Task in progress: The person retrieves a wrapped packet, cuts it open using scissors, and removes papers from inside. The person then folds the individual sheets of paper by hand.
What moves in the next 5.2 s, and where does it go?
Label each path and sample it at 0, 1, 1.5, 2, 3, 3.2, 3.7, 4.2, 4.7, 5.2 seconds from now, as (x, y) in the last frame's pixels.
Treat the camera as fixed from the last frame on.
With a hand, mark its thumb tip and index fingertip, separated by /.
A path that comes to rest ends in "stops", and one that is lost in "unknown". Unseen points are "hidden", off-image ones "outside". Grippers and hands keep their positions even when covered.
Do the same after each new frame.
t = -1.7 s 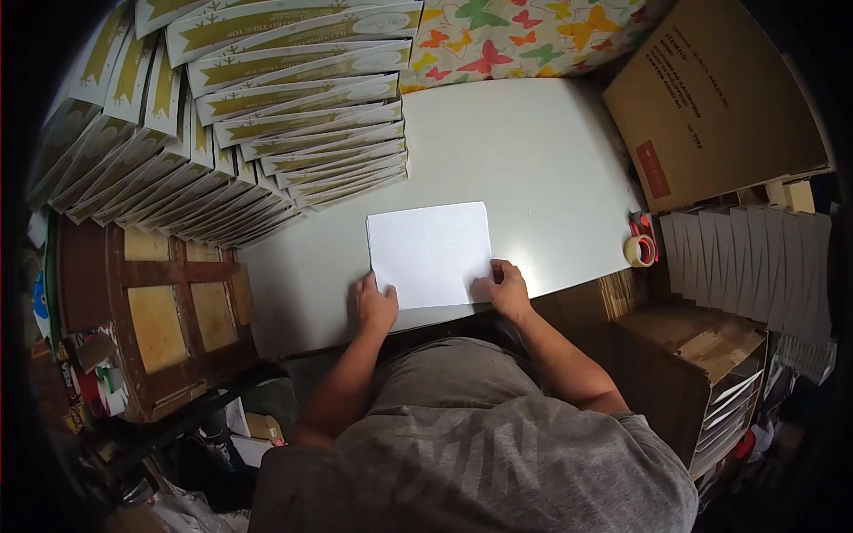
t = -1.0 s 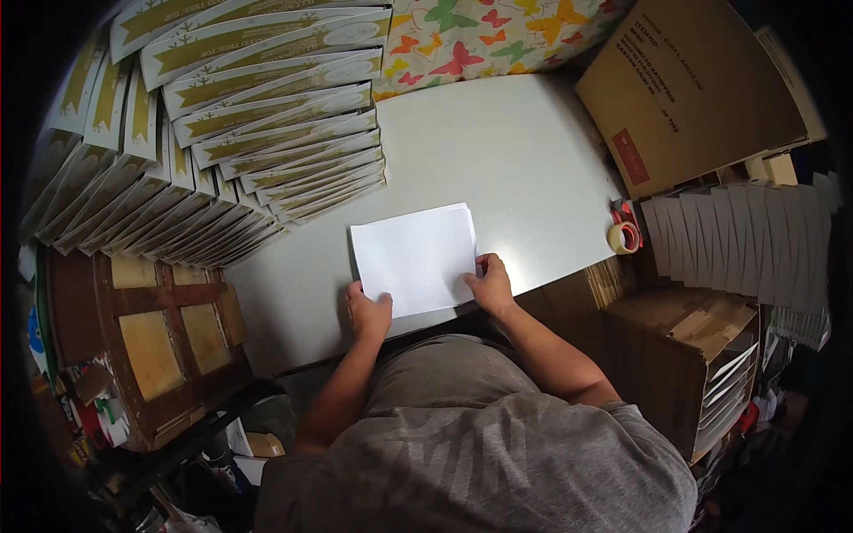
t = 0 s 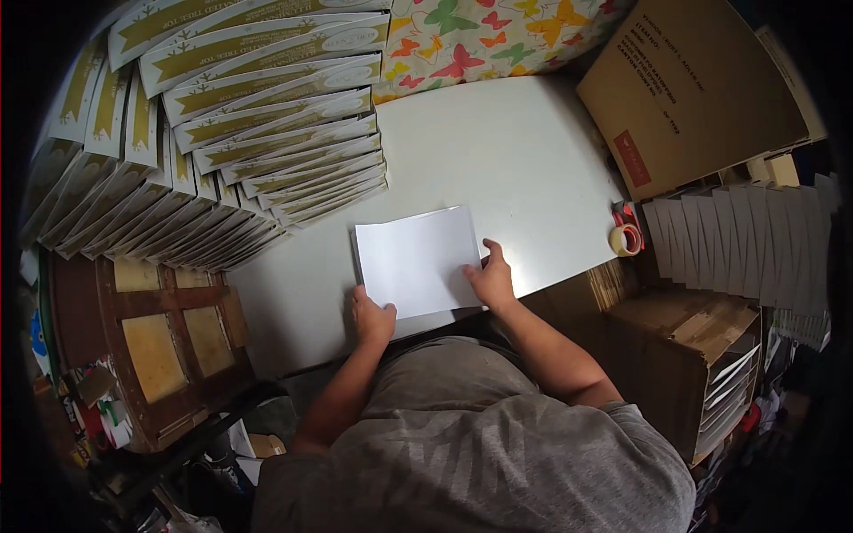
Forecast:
white printed paper sheets: (418, 261) (420, 243) (437, 235) (429, 271) (414, 258) (419, 252) (422, 251) (418, 242) (432, 252) (419, 267)
left hand: (385, 306)/(363, 291) (368, 263)/(367, 252) (438, 289)/(427, 256) (430, 292)/(424, 260) (407, 275)/(413, 247) (367, 261)/(380, 240) (370, 275)/(370, 264) (375, 263)/(373, 251) (412, 280)/(403, 257) (423, 287)/(400, 250)
right hand: (471, 269)/(479, 251) (474, 262)/(467, 249) (453, 269)/(447, 248) (451, 271)/(449, 245) (451, 223)/(433, 225) (457, 232)/(449, 230) (477, 266)/(467, 254) (478, 266)/(468, 253) (460, 272)/(450, 255) (460, 268)/(447, 257)

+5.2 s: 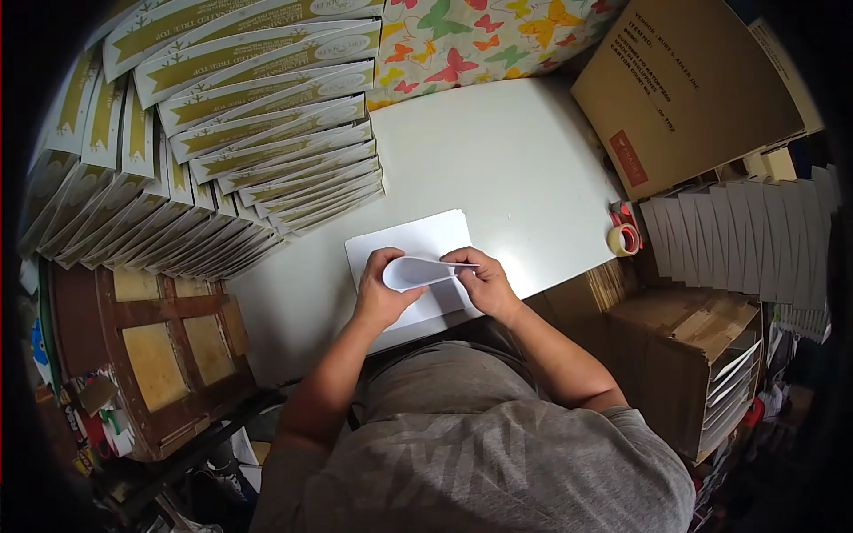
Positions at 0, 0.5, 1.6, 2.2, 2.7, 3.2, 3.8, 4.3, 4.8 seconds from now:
white printed paper sheets: (417, 273) (423, 260) (435, 274) (416, 289) (376, 306) (349, 298) (313, 308) (265, 322) (265, 322)
white printed paper sheets: hidden hidden hidden hidden hidden hidden (403, 269) (403, 269) (422, 263)
left hand: (421, 293)/(398, 256) (440, 292)/(412, 254) (441, 297)/(435, 265) (354, 233)/(355, 239) (323, 293)/(334, 305) (314, 326)/(328, 330) (291, 357)/(299, 356) (332, 313)/(318, 305) (375, 288)/(357, 278)
right hand: (458, 273)/(445, 262) (445, 273)/(441, 247) (467, 244)/(457, 240) (434, 251)/(430, 247) (375, 267)/(371, 268) (352, 258)/(355, 267) (329, 272)/(333, 272) (464, 279)/(483, 262) (472, 276)/(483, 262)

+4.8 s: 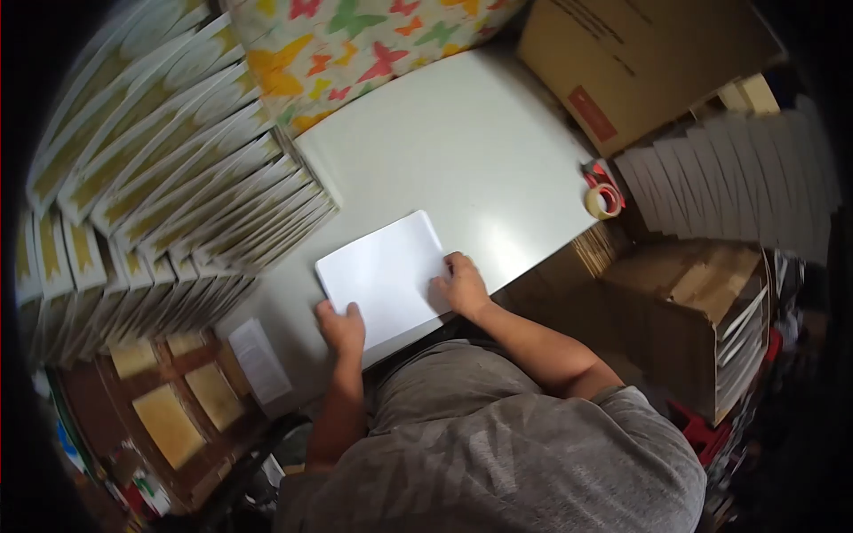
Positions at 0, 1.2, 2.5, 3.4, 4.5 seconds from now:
white printed paper sheets: (384, 278) (386, 277) (383, 297) (387, 300) (383, 309)
left hand: (351, 307)/(332, 301) (305, 312)/(303, 307) (401, 319)/(387, 287) (394, 320)/(388, 292) (313, 262)/(327, 272)
right hand: (443, 276)/(453, 259) (449, 289)/(448, 261) (408, 295)/(399, 281) (404, 265)/(394, 260) (393, 274)/(388, 271)

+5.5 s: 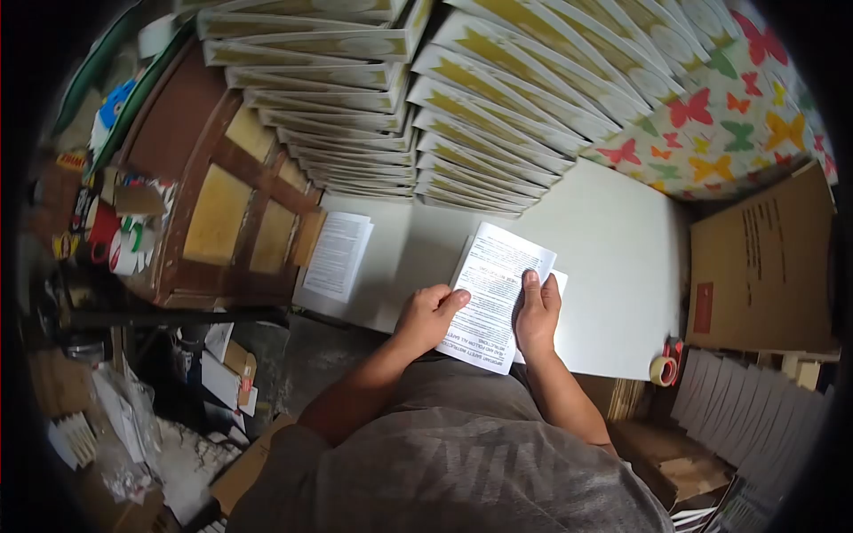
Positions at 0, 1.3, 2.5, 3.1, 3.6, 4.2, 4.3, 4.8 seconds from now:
white printed paper sheets: (494, 296) (341, 255) stops
white printed paper sheets: hidden (504, 296) (518, 300) (513, 307) (534, 293) (522, 301) (521, 301) (484, 296)
left hand: (464, 296)/(456, 311) (447, 299)/(439, 277) (473, 296)/(477, 278) (514, 313)/(527, 279) (519, 328)/(526, 300) (523, 321)/(524, 296) (516, 316)/(518, 292) (479, 323)/(472, 298)
right hand: (534, 276)/(523, 279) (534, 323)/(558, 315) (563, 329)/(562, 315) (537, 334)/(543, 309) (544, 323)/(556, 303) (560, 286)/(551, 274) (561, 280)/(547, 265) (508, 259)/(495, 254)

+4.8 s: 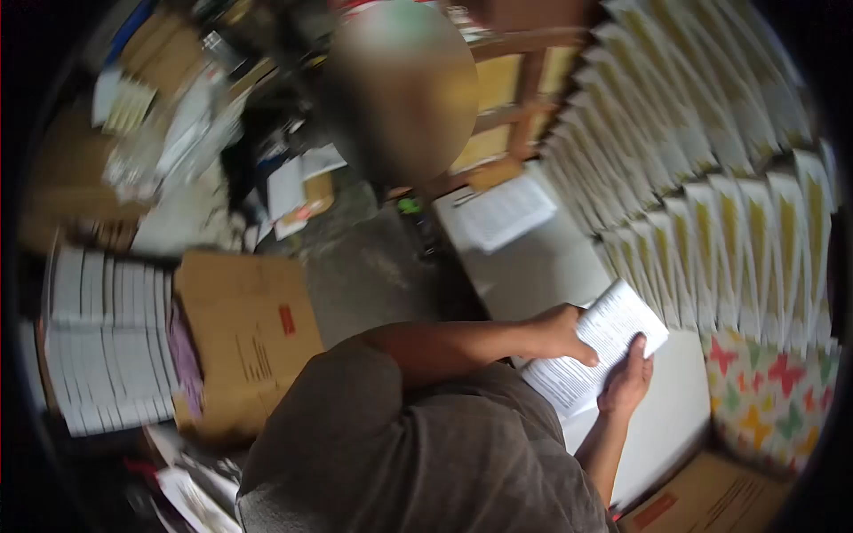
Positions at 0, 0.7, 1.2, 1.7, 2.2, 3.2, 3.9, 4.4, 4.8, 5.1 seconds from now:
white printed paper sheets: (596, 349) (573, 357) (580, 361) (609, 370) (637, 398) (626, 396) (585, 322) (547, 286) (565, 264) (517, 220)
left hand: (588, 363)/(593, 342) (552, 362)/(564, 346) (551, 384)/(563, 363) (595, 374)/(605, 355) (616, 393)/(631, 378) (656, 314)/(643, 323) (557, 300)/(542, 307) (500, 291)/(490, 298) (504, 261)/(500, 268) (482, 214)/(471, 218)
right hand: (643, 343)/(634, 331) (577, 375)/(582, 363) (591, 384)/(597, 364) (632, 370)/(630, 362) (657, 402)/(654, 389) (649, 395)/(645, 382) (621, 326)/(611, 319) (594, 285)/(586, 283) (601, 285)/(596, 285) (591, 345)/(596, 345)

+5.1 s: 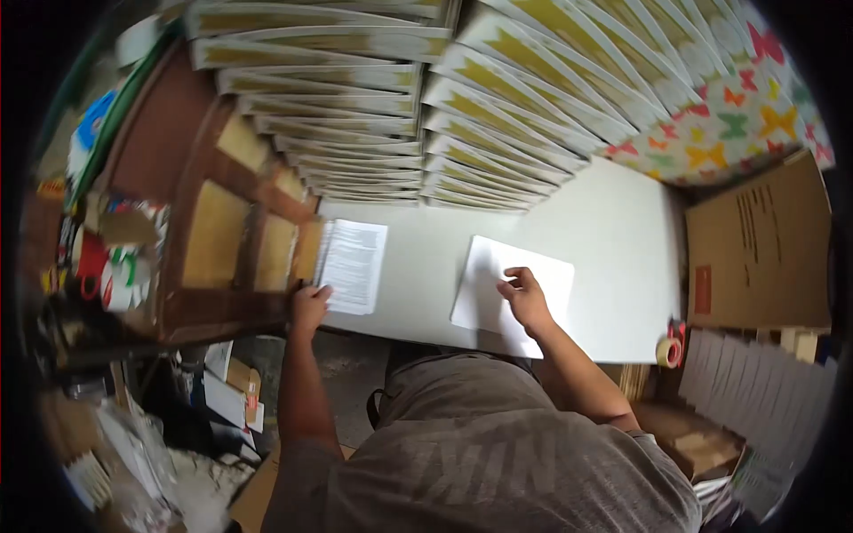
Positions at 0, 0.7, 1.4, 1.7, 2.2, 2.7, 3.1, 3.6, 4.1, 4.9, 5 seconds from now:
white printed paper sheets: (352, 266) (374, 268) stops
white printed paper sheets: (509, 293) (527, 288) (536, 298) (557, 310) (538, 297) (539, 296) (572, 303) (568, 301) (561, 317) (574, 314) (573, 314)
left hand: (329, 291)/(327, 300) (468, 301)/(458, 280) (473, 301)/(463, 278) (482, 282)/(482, 260) (473, 289)/(469, 268) (477, 291)/(469, 271) (499, 290)/(504, 268) (523, 306)/(523, 278) (528, 330)/(540, 299) (552, 319)/(552, 299) (553, 319)/(552, 300)
right hand: (500, 285)/(506, 275) (543, 330)/(560, 320) (558, 321)/(563, 310) (584, 331)/(583, 314) (565, 329)/(575, 318) (565, 321)/(570, 311) (592, 333)/(591, 313) (563, 325)/(567, 306) (559, 327)/(567, 308) (587, 293)/(581, 282) (588, 293)/(579, 282)

